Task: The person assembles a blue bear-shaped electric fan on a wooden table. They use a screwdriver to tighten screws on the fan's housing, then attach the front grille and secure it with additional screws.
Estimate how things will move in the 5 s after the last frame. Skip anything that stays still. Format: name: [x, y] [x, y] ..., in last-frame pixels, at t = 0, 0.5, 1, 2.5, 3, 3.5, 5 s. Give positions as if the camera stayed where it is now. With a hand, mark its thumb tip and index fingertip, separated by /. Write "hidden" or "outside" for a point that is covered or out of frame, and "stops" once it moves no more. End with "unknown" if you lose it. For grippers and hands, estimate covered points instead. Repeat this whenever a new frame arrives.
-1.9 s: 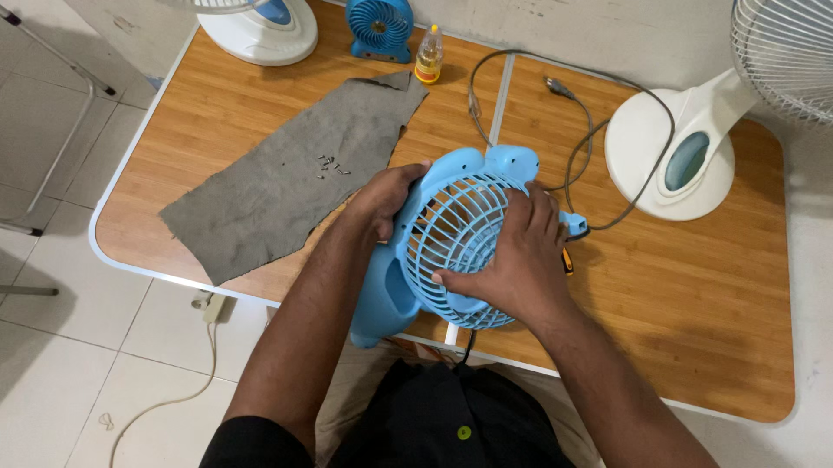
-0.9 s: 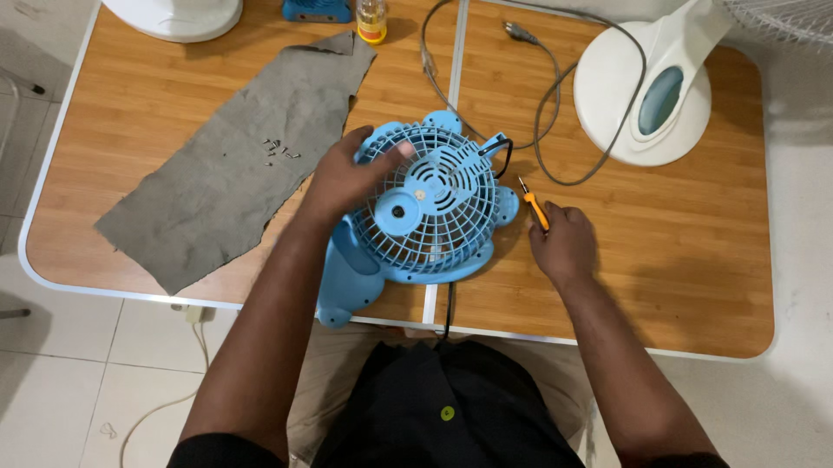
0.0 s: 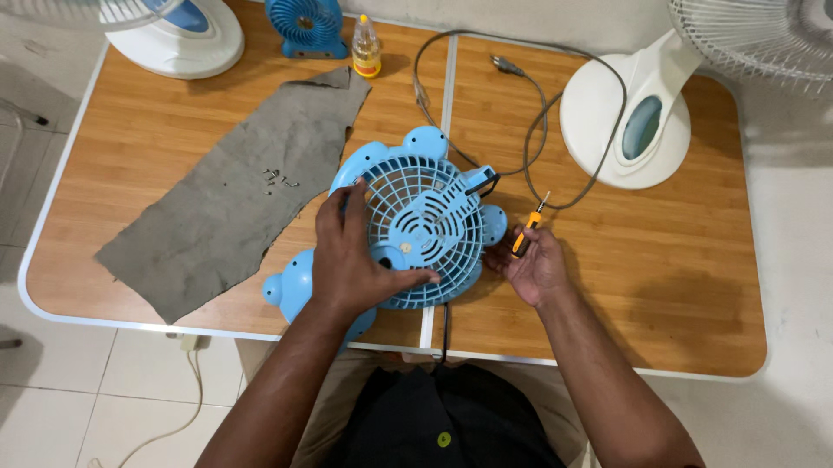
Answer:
blue bear-shaped fan: [406, 231] [404, 222] [410, 224] [437, 248] [460, 241] [461, 250] [467, 272]
orange and black screwdriver: [528, 229] [570, 208] [576, 207] [596, 176] [552, 179] [555, 175] [370, 217]
left hand: [435, 283]/[358, 179] [400, 298]/[308, 180] [412, 305]/[317, 191] [372, 127]/[387, 137] [348, 151]/[372, 157] [336, 171]/[371, 178] [394, 235]/[381, 239]
right hand: [526, 231]/[518, 234] [531, 225]/[545, 218] [532, 227]/[549, 214] [595, 187]/[576, 182] [555, 202]/[547, 209] [559, 197]/[547, 197] [386, 224]/[388, 203]

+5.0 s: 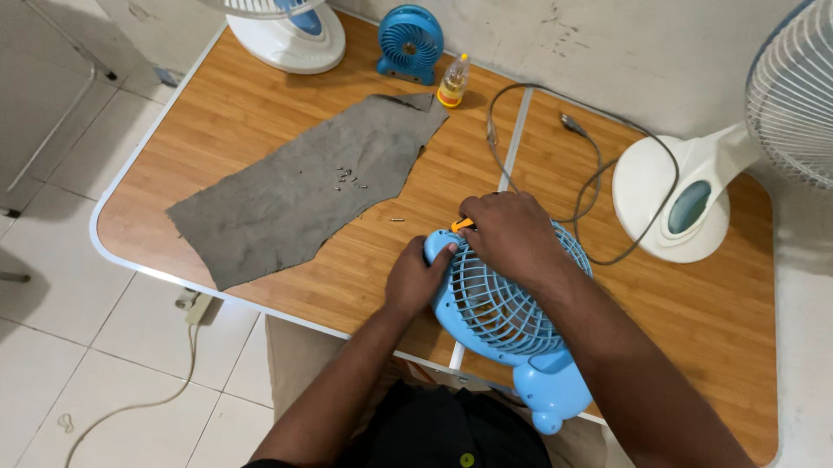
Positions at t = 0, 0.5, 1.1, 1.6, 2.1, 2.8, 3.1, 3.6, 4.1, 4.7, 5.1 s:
orange and black screwdriver: [462, 225] [456, 224] [446, 229] [444, 227] [441, 225] [447, 229] [453, 218] [451, 222] [457, 222] [457, 221] [449, 224]
left hand: [453, 248]/[433, 249] [450, 262]/[437, 226] [449, 263]/[441, 230] [441, 235]/[444, 227] [438, 235]/[442, 229] [443, 238]/[441, 209] [443, 232]/[447, 222] [445, 234]/[450, 224] [445, 235]/[447, 222] [445, 239]/[448, 225] [443, 277]/[431, 225]
right hand: [463, 235]/[468, 217] [455, 234]/[464, 221] [443, 232]/[459, 223] [435, 221]/[455, 212] [439, 229]/[437, 213] [461, 230]/[440, 208] [448, 231]/[454, 192] [451, 233]/[448, 208] [452, 232]/[454, 194] [448, 231]/[452, 206] [455, 228]/[443, 192]

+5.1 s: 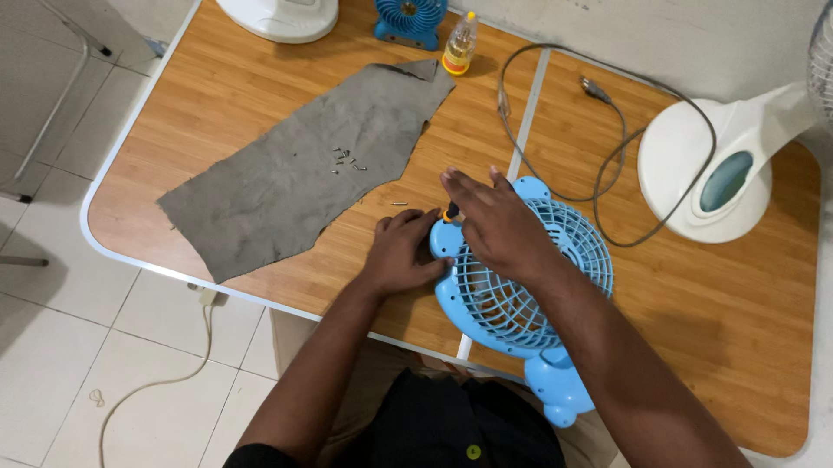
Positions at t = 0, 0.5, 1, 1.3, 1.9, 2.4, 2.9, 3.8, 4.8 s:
left hand: [448, 266]/[435, 209] [458, 253]/[443, 224] [449, 276]/[446, 219] [454, 281]/[445, 222] [450, 226]/[458, 206] [456, 230]/[453, 207] [451, 231]/[450, 212] [445, 273]/[443, 227] [451, 225]/[456, 208]
right hand: [458, 216]/[444, 176] [452, 227]/[465, 204] [455, 225]/[452, 198] [466, 224]/[453, 193] [463, 225]/[452, 185] [459, 231]/[451, 195] [455, 228]/[462, 199] [462, 225]/[451, 194] [470, 221]/[452, 190]

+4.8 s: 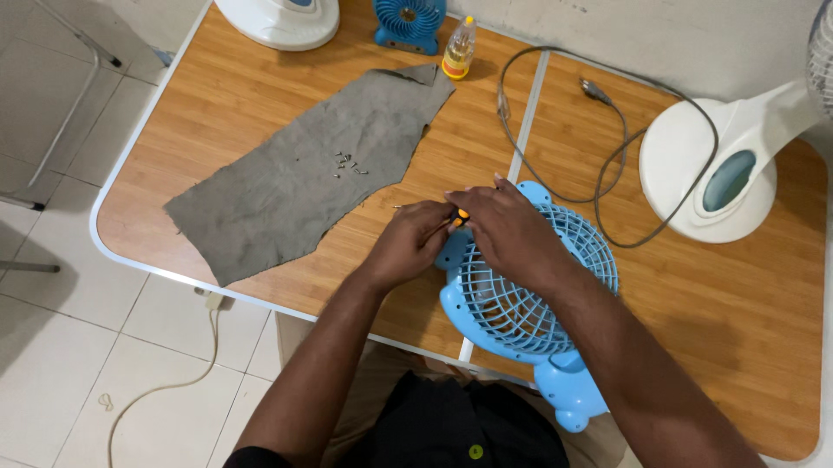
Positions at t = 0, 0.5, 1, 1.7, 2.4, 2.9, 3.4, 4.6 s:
left hand: [453, 228]/[458, 211] [454, 235]/[448, 208] [444, 269]/[445, 222] [451, 243]/[450, 225] [448, 268]/[444, 229] stops
right hand: [470, 225]/[451, 194] [457, 237]/[461, 216] [461, 230]/[449, 210] [458, 235]/[463, 218] [462, 228]/[462, 205] [465, 228]/[467, 209] [466, 242]/[457, 231] [463, 231]/[464, 216]

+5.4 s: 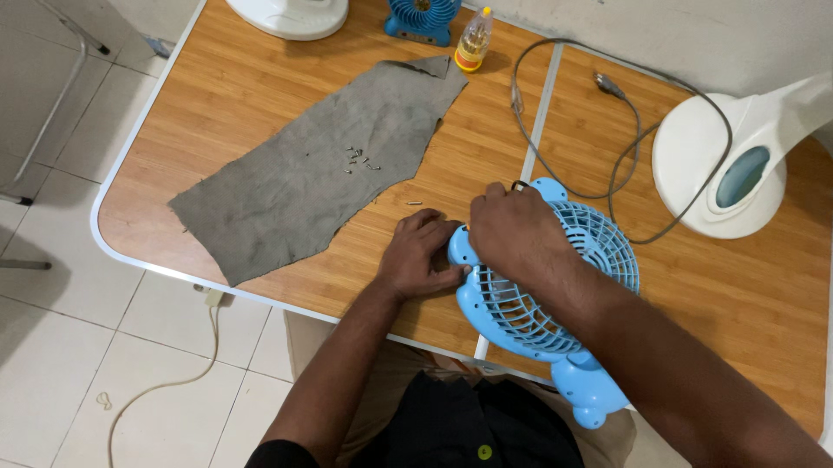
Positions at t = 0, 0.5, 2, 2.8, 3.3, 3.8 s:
right hand: [494, 240]/[494, 221] [473, 233]/[483, 216] [483, 232]/[473, 204] [491, 226]/[485, 201] [486, 232]/[478, 207] [488, 233]/[481, 206]

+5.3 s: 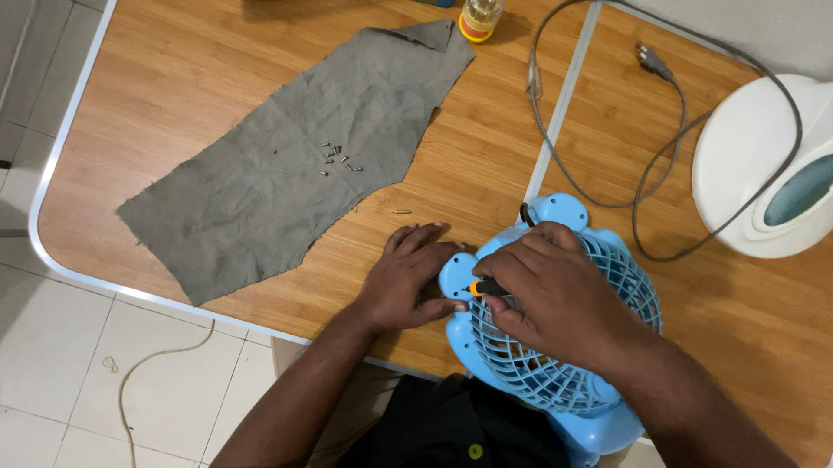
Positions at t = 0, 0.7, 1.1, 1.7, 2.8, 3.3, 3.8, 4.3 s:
orange and black screwdriver: [484, 287] [461, 292] [459, 287] [472, 265] [460, 289] [470, 276] [470, 289] [465, 290]
left hand: [464, 313]/[461, 248] [464, 308]/[462, 245] [462, 287]/[449, 230] [457, 276]/[456, 255] [446, 296]/[436, 250] [458, 283]/[458, 266] [443, 287]/[433, 230] [453, 289]/[443, 229]
right hand: [486, 303]/[483, 274] [466, 309]/[463, 283] [459, 301]/[444, 250] [458, 297]/[466, 269] [469, 295]/[458, 269] [467, 309]/[461, 272] [460, 300]/[452, 264] [458, 302]/[466, 279]

